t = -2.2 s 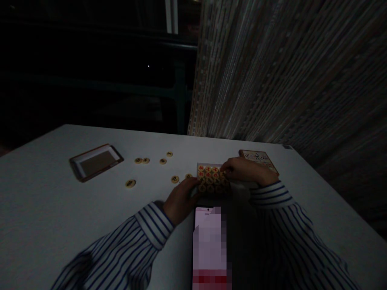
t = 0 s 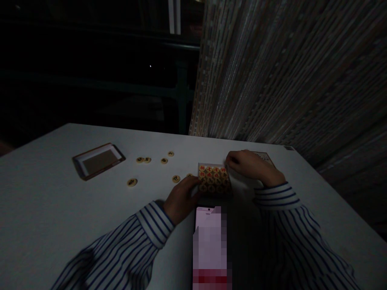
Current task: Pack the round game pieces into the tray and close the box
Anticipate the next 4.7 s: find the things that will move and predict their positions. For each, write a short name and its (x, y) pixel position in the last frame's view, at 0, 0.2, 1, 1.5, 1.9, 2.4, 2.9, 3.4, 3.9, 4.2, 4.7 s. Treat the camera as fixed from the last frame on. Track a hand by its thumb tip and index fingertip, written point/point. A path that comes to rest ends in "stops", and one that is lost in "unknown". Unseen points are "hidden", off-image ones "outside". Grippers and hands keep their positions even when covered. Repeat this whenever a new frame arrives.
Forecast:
left hand: (201, 191)/(203, 182) (199, 188)/(202, 187) (202, 193)/(203, 194) (202, 196)/(204, 196) (201, 198)/(206, 195) (201, 198)/(205, 196) (200, 197)/(204, 195) (201, 197)/(205, 194) (190, 175)/(191, 172) (193, 182)/(193, 172) (192, 180)/(192, 174)
right hand: (228, 161)/(229, 164) (228, 157)/(229, 161) (229, 152)/(225, 149) (229, 150)/(225, 146) (230, 149)/(225, 145) (228, 152)/(222, 147) (228, 151)/(222, 147) (227, 151)/(220, 146) (224, 154)/(216, 150) (222, 156)/(216, 151) (220, 158)/(214, 153)

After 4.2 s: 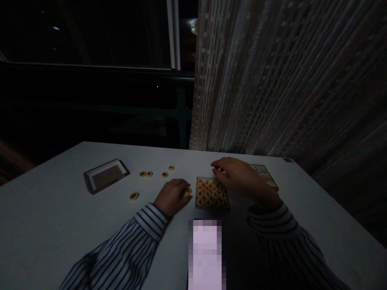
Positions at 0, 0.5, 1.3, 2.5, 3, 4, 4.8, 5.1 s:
round wooden game piece: (189, 191) (189, 190) (199, 183) (202, 183) (209, 181) (215, 185) stops
left hand: (191, 195)/(192, 186) (191, 193)/(191, 188) (200, 188)/(199, 180) (201, 185)/(200, 181) (197, 185)/(198, 184) (198, 190)/(200, 185) stops
right hand: (216, 170)/(211, 165) (214, 172)/(210, 167) (211, 178)/(209, 179) (203, 187)/(199, 182) (211, 184)/(207, 178) (218, 188)/(215, 185) (218, 187)/(217, 188) (220, 188)/(217, 188)

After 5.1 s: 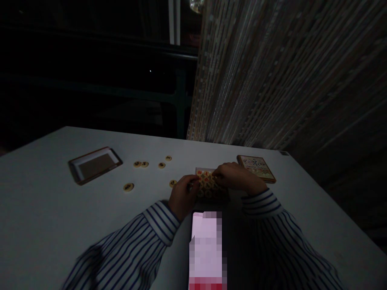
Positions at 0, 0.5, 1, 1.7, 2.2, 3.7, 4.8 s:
round wooden game piece: (173, 184) (173, 184) (173, 184) (173, 184) hidden (179, 179) (190, 182)
left hand: (197, 182)/(199, 178) (197, 182)/(199, 179) (197, 182)/(199, 178) (196, 182)/(199, 179) (186, 174)/(186, 169) (181, 183)/(180, 173) (191, 187)/(189, 178)
right hand: (220, 179)/(216, 179) (220, 180)/(216, 180) (220, 177)/(215, 176) (220, 167)/(221, 170) (218, 165)/(219, 168) (206, 173)/(206, 174) (195, 182)/(191, 179)

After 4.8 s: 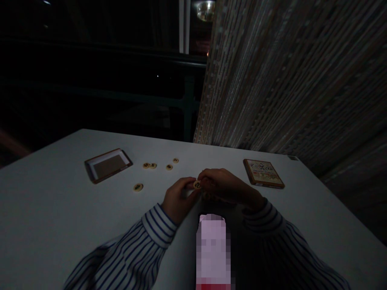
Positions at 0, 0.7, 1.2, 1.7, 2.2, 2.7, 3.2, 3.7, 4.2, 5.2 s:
round wooden game piece: (197, 184) (199, 184) (200, 184) (206, 177) (214, 174) (214, 177) stops
left hand: (199, 190)/(196, 181) (198, 184)/(197, 181) (198, 184)/(195, 182) (198, 188)/(198, 184) (199, 193)/(200, 188) stops
right hand: (202, 184)/(198, 182) (201, 187)/(198, 183) (200, 190)/(198, 183) (208, 181)/(204, 175) (215, 178)/(213, 172) (215, 179)/(214, 178) (215, 181)/(214, 178) (216, 182)/(215, 181) stops

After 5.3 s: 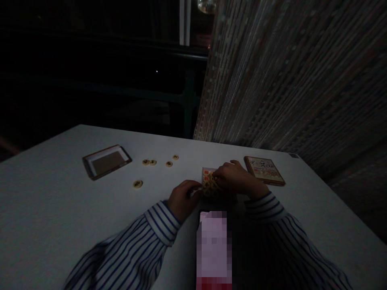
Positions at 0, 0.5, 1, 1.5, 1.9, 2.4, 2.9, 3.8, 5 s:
round wooden game piece: (137, 184) (137, 184) (137, 184) (137, 184) (137, 184) (137, 184) (137, 184) (138, 184) (150, 181)
left hand: (199, 192)/(201, 187) (199, 192)/(202, 187) (199, 192)/(201, 187) (199, 192)/(202, 187) (199, 192)/(202, 187) (195, 186)/(198, 182) (185, 180)/(188, 180) (140, 187)/(142, 178) (153, 185)/(153, 175)
right hand: (218, 179)/(217, 181) (218, 179)/(217, 180) (219, 174)/(217, 175) (220, 172)/(219, 173) (221, 169)/(221, 172) (220, 166)/(217, 165) (206, 170)/(204, 167) (154, 187)/(152, 182) (174, 180)/(170, 172)

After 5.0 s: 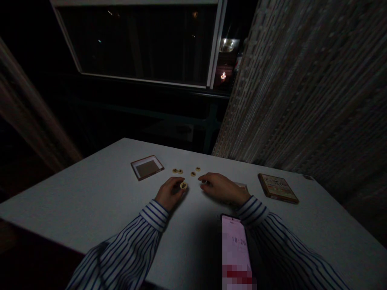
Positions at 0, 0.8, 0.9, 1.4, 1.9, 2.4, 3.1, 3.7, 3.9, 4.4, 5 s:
round wooden game piece: (183, 185) (204, 180) (207, 179) (217, 177) (221, 181) (224, 184) (224, 182) stops
left hand: (185, 189)/(185, 181) (205, 184)/(205, 174) (208, 183)/(208, 174) (220, 180)/(217, 172) (223, 185)/(220, 178) (225, 188)/(224, 181) (224, 185)/(221, 182) (222, 183)/(219, 181) stops
right hand: (202, 186)/(198, 179) (222, 184)/(216, 178) (223, 183)/(218, 177) (232, 183)/(225, 177) (233, 180)/(227, 178) (227, 181)/(224, 182) (227, 183)/(224, 181) (226, 182)/(223, 182) (227, 182)/(222, 181) (224, 183)/(219, 179) (222, 185)/(220, 181)

